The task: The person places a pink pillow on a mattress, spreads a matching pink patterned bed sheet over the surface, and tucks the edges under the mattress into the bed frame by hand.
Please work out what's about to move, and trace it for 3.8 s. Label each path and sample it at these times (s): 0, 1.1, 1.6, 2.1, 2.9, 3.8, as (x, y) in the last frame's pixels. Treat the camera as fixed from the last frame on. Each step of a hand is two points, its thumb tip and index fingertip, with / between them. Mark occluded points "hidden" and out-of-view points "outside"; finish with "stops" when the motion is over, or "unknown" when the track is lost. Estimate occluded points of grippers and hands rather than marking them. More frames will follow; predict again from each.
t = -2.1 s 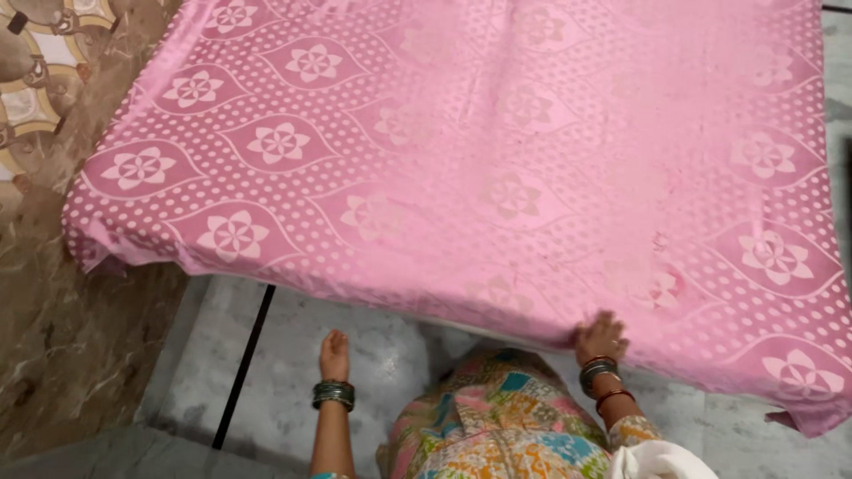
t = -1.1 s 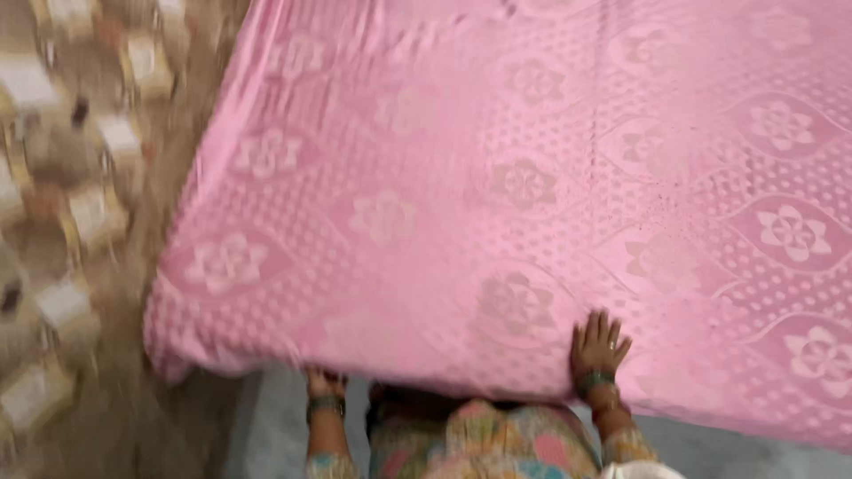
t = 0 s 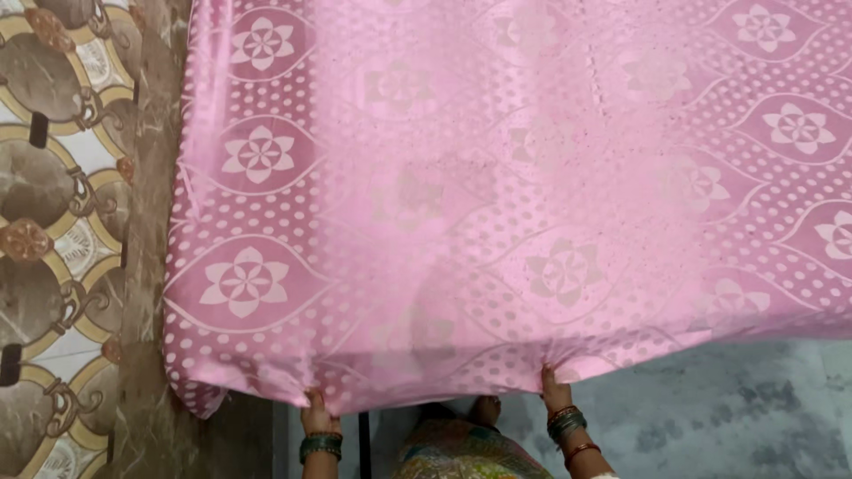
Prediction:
pink patterned bed sheet: (499, 186) (456, 200) (449, 208) (453, 205) (434, 230) (435, 205)
left hand: (307, 377)/(319, 371) (176, 395)/(182, 402) (188, 399)/(194, 419) (185, 397)/(200, 408) (257, 361)/(274, 346) (284, 332)/(297, 325)
right hand: (543, 347)/(532, 376) (470, 375)/(464, 378) (469, 369)/(463, 377) (469, 366)/(467, 370) (612, 346)/(594, 344) (612, 333)/(586, 328)

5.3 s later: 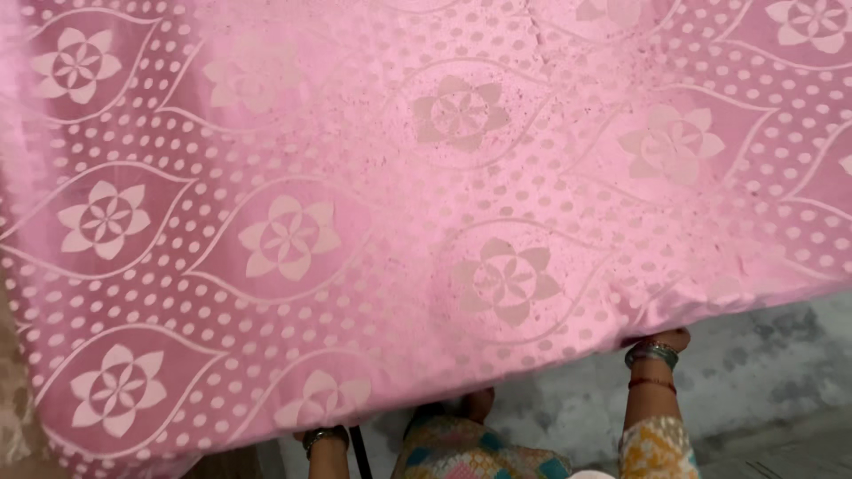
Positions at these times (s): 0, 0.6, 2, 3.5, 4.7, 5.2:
pink patterned bed sheet: (399, 197) (424, 125) (450, 220) (480, 319) (440, 354) (412, 316)
left hand: (303, 364)/(307, 361) (453, 311)/(430, 276) (432, 317)/(426, 296) (499, 343)/(493, 323) (407, 359)/(393, 340) (403, 334)/(392, 310)
right hand: (671, 309)/(673, 318) (459, 302)/(475, 259) (462, 303)/(465, 272) (662, 293)/(666, 264) (507, 346)/(504, 324) (483, 313)/(484, 286)

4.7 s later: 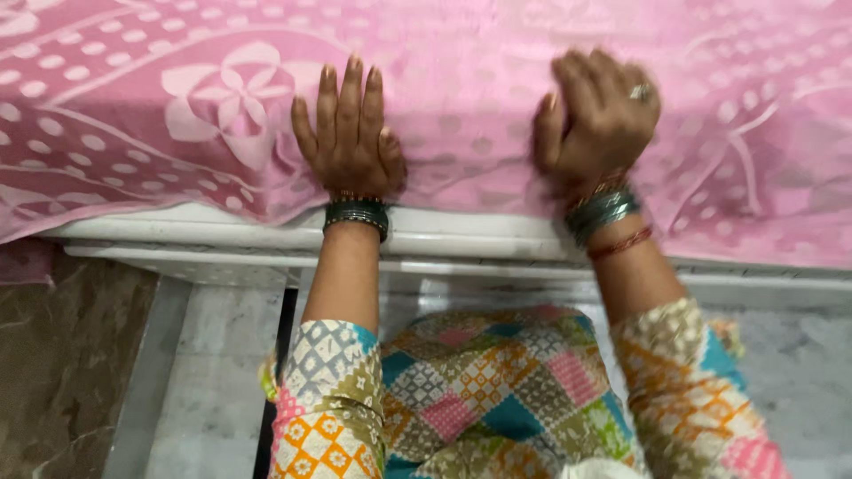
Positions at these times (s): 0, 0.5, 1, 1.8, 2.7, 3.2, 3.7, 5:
pink patterned bed sheet: (439, 117) (410, 82) (414, 71) (317, 66) outside outside outside outside
left hand: (384, 118)/(373, 63) (388, 106)/(385, 66) (251, 83)/(215, 48) (128, 33)/(45, 29) outside (15, 111)/outside outside (7, 192)/(23, 193)
right hand: (557, 97)/(557, 65) (520, 96)/(528, 59) (469, 89)/(468, 35) (573, 16)/(567, 3) (554, 35)/outside outside (395, 20)/outside (280, 59)/(336, 40)

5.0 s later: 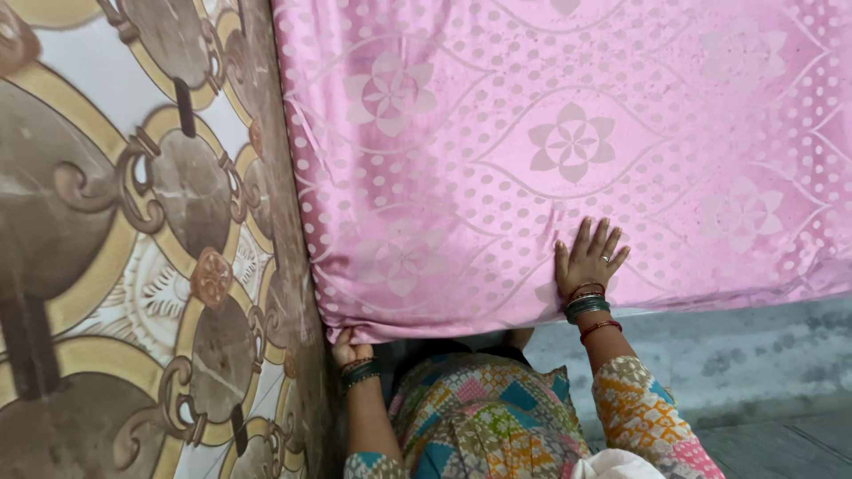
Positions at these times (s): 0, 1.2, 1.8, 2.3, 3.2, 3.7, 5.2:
pink patterned bed sheet: (566, 160) (554, 206) (553, 223) (558, 224) (556, 210) (539, 206) (547, 206)
left hand: (348, 320)/(338, 308) (396, 342)/(398, 340) (396, 364)/(388, 352) (414, 360)/(398, 350) (418, 349)/(421, 324) (408, 335)/(411, 317) (373, 339)/(365, 321)
right hand: (559, 244)/(590, 219) (555, 325)/(567, 319) (562, 329)/(543, 316) (539, 341)/(547, 323) (477, 345)/(466, 323) (448, 341)/(431, 317) (555, 325)/(540, 305)

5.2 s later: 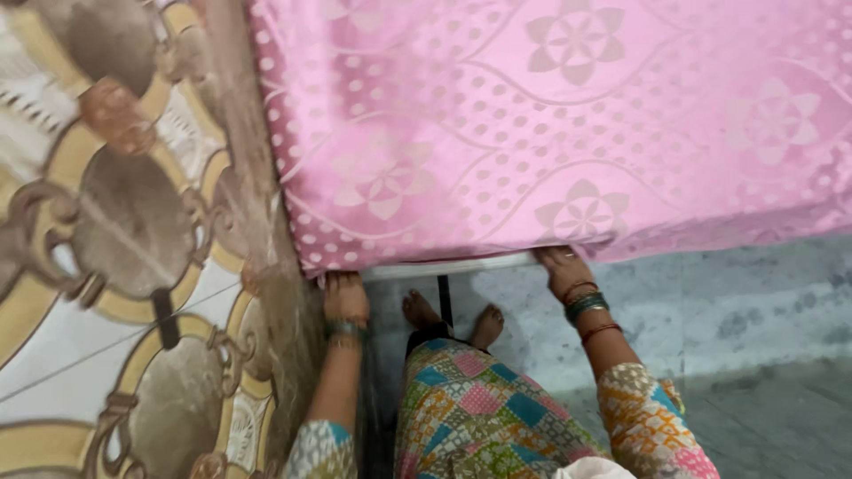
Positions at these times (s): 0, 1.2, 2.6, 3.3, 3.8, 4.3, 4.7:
pink patterned bed sheet: (546, 126) (546, 133) (582, 106) (567, 116) (555, 128) (563, 118) (542, 122)
left hand: (357, 282)/(349, 262) (477, 287)/(477, 263) (434, 276)/(436, 249) (446, 283)/(444, 258) (436, 273)/(434, 265) (406, 291)/(403, 267) (399, 284)/(398, 263)
right hand: (557, 265)/(540, 245) (511, 287)/(501, 255) (532, 264)/(531, 237) (474, 291)/(459, 263) (459, 278)/(448, 255) (444, 291)/(426, 258) (412, 301)/(410, 264)

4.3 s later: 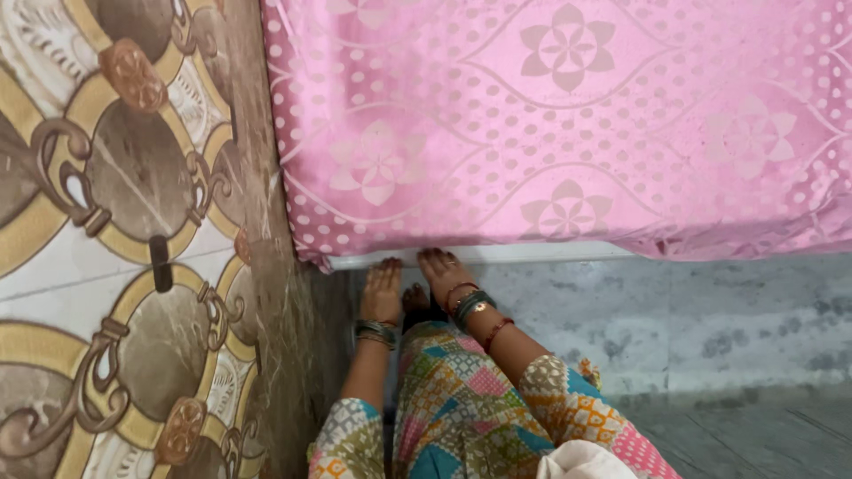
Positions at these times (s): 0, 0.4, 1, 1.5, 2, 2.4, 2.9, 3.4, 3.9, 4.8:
pink patterned bed sheet: (559, 126) (539, 130) (540, 131) (522, 138) (521, 135) (504, 144) (507, 148) (535, 144) (510, 147) (535, 137)
left hand: (399, 282)/(398, 258) (393, 275)/(394, 255) (396, 254)/(395, 252) (378, 278)/(378, 262) (363, 277)/(361, 262) (329, 267)/(327, 265) (328, 274)/(328, 274) (366, 288)/(361, 288) (541, 281)/(559, 252) (533, 280)/(545, 257)
right hand: (435, 284)/(420, 252) (404, 292)/(404, 256) (414, 270)/(407, 248) (401, 287)/(395, 260) (395, 284)/(384, 256) (362, 277)/(346, 258) (336, 258)/(350, 247) (553, 274)/(545, 257) (620, 269)/(620, 254) (590, 280)/(600, 254)

